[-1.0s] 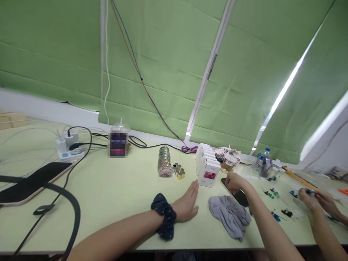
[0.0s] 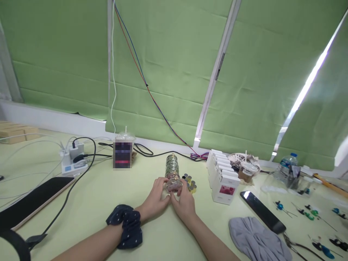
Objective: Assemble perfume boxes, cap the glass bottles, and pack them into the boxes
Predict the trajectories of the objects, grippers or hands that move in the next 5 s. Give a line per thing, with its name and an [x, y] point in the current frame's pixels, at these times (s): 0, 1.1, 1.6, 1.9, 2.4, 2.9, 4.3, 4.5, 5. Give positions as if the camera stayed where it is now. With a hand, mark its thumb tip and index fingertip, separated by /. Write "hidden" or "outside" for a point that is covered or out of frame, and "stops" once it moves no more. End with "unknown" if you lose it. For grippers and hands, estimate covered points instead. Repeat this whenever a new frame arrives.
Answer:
pink glass perfume bottle: [173, 186] [170, 194] [170, 194] [169, 201] [169, 202] [170, 201] [169, 200] [169, 200] [170, 197]
gold bottle cap: hidden [191, 182] [190, 182] [189, 185] [177, 192] [176, 196] hidden hidden [172, 191]
left hand: [167, 195]/[171, 182] [171, 197]/[174, 186] [171, 201]/[175, 189] [173, 211]/[175, 199] [175, 209]/[180, 187] [176, 209]/[177, 195] [175, 204]/[169, 192] [177, 203]/[167, 193] [179, 203]/[168, 194]
right hand: [173, 192]/[178, 180] [191, 184]/[191, 182] [189, 189]/[191, 185] [185, 188]/[186, 188] [177, 184]/[178, 191] [178, 182]/[178, 192] [180, 183]/[181, 186] [180, 182]/[182, 186] [178, 185]/[178, 186]

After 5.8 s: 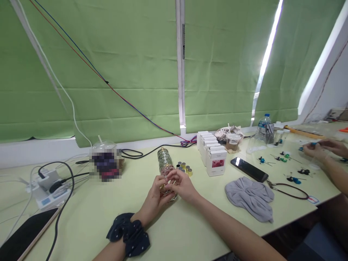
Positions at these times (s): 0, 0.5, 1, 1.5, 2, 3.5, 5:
gold bottle cap: [162, 186] [161, 186] [162, 187] [162, 187] [162, 187] [151, 179] [165, 187]
left hand: [172, 192]/[169, 182] [172, 191]/[169, 183] [171, 191]/[169, 183] [171, 191]/[169, 182] [171, 191]/[168, 183] [157, 179]/[158, 176] [173, 192]/[169, 182]
right hand: [164, 187]/[168, 179] [166, 185]/[168, 181] [166, 186]/[167, 180] [166, 186]/[167, 182] [166, 188]/[169, 180] [172, 175]/[172, 178] [167, 183]/[165, 183]

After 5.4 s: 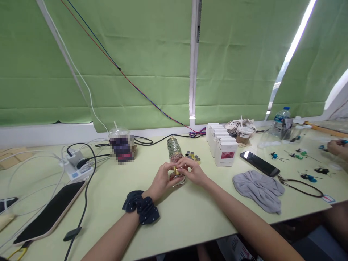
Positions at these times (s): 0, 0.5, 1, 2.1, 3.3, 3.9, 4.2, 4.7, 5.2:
pink glass perfume bottle: [178, 178] [173, 177] [147, 159] stops
pink glass perfume bottle: [176, 158] [176, 158] [176, 158] [176, 158] [176, 158] [177, 160] [179, 165] stops
gold bottle cap: [176, 171] [173, 171] [145, 152] stops
gold bottle cap: hidden hidden hidden [196, 160] [182, 169] [179, 166] [177, 165] stops
left hand: [179, 179]/[176, 167] [176, 181]/[174, 170] [149, 159]/[146, 151] [171, 160]/[167, 155] [168, 159]/[170, 156] [177, 162]/[176, 158] [179, 166]/[177, 157] stops
right hand: [178, 170]/[177, 171] [179, 168]/[179, 166] [181, 171]/[180, 173] [198, 160]/[198, 158] [176, 165]/[179, 168] [183, 158]/[182, 157] [183, 155]/[183, 153] [180, 159]/[180, 156] [181, 160]/[179, 157]

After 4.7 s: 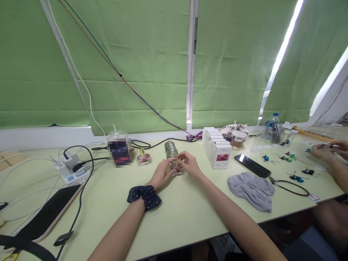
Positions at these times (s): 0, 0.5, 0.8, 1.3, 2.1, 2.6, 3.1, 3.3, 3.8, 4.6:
pink glass perfume bottle: [176, 167] [177, 168] [177, 168] [177, 168] [177, 169] [176, 170] [176, 169] [176, 169] [177, 168] [152, 160]
gold bottle cap: [173, 165] [173, 165] [172, 165] [169, 164] [164, 163] [175, 163] [178, 157] [178, 157] [177, 159] [149, 154]
left hand: [176, 169]/[177, 159] [176, 169]/[178, 160] [176, 169]/[177, 161] [176, 169]/[178, 160] [170, 167]/[168, 152] [174, 165]/[174, 153] [179, 171]/[173, 152] [178, 170]/[176, 153] [178, 169]/[179, 157] [153, 160]/[147, 150]
right hand: [178, 161]/[178, 158] [178, 161]/[177, 159] [178, 162]/[176, 160] [178, 162]/[176, 159] [178, 162]/[177, 156] [173, 164]/[170, 161] [180, 158]/[176, 155] [179, 159]/[175, 156] [178, 162]/[177, 155] [195, 154]/[193, 152]

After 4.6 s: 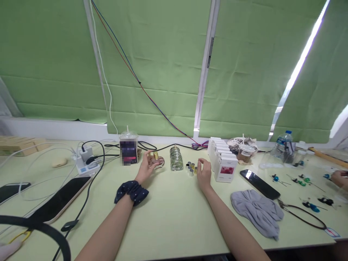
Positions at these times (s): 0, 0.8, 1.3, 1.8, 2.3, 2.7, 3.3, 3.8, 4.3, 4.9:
pink glass perfume bottle: [158, 162] [147, 167] [148, 164] [151, 164] [148, 165] stops
pale green glass perfume bottle: [177, 165] [177, 165] [177, 165] [177, 165] [177, 165] [178, 163] [175, 168] [173, 173] [175, 173] [171, 175]
gold bottle cap: [156, 156] [147, 159] stops
silver bottle cap: hidden hidden hidden hidden [193, 167] [193, 167] [189, 167] [185, 177] [180, 174] [163, 170]
left hand: [159, 162]/[154, 152] [150, 165]/[145, 161] [150, 163]/[146, 159] [159, 162]/[155, 154] [173, 169]/[174, 159] [176, 165]/[175, 161] [171, 169]/[172, 163] [168, 171]/[174, 167] [182, 173]/[180, 171] [165, 163]/[166, 166]
right hand: [200, 162]/[198, 160] [199, 164]/[197, 165] [198, 164]/[196, 166] [202, 166]/[198, 165] [199, 173]/[195, 165] [192, 170]/[192, 166] [186, 169]/[186, 167] [180, 171]/[183, 173] [180, 166]/[181, 175] [180, 171]/[182, 173]

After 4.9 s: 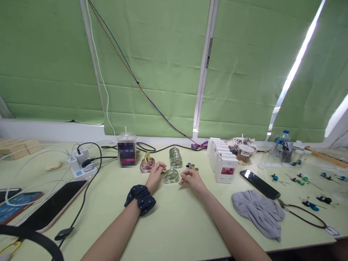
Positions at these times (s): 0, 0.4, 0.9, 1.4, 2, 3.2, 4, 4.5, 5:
silver bottle cap: [163, 172] [166, 172] [164, 171] [166, 171] [166, 170] [159, 164] [169, 161] [171, 163] [172, 165]
left hand: [165, 165]/[166, 168] [175, 178]/[173, 168] [173, 175]/[171, 165] [172, 174]/[173, 165] [173, 174]/[173, 165] [162, 167]/[162, 161] [173, 161]/[173, 154] [174, 163]/[175, 155] [174, 166]/[176, 159]
right hand: [180, 173]/[183, 175] [176, 167]/[177, 166] [171, 167]/[172, 164] [172, 167]/[172, 164] [172, 167]/[172, 163] [179, 164]/[175, 162] [182, 168]/[177, 166] [182, 168]/[177, 165] [179, 171]/[177, 163]

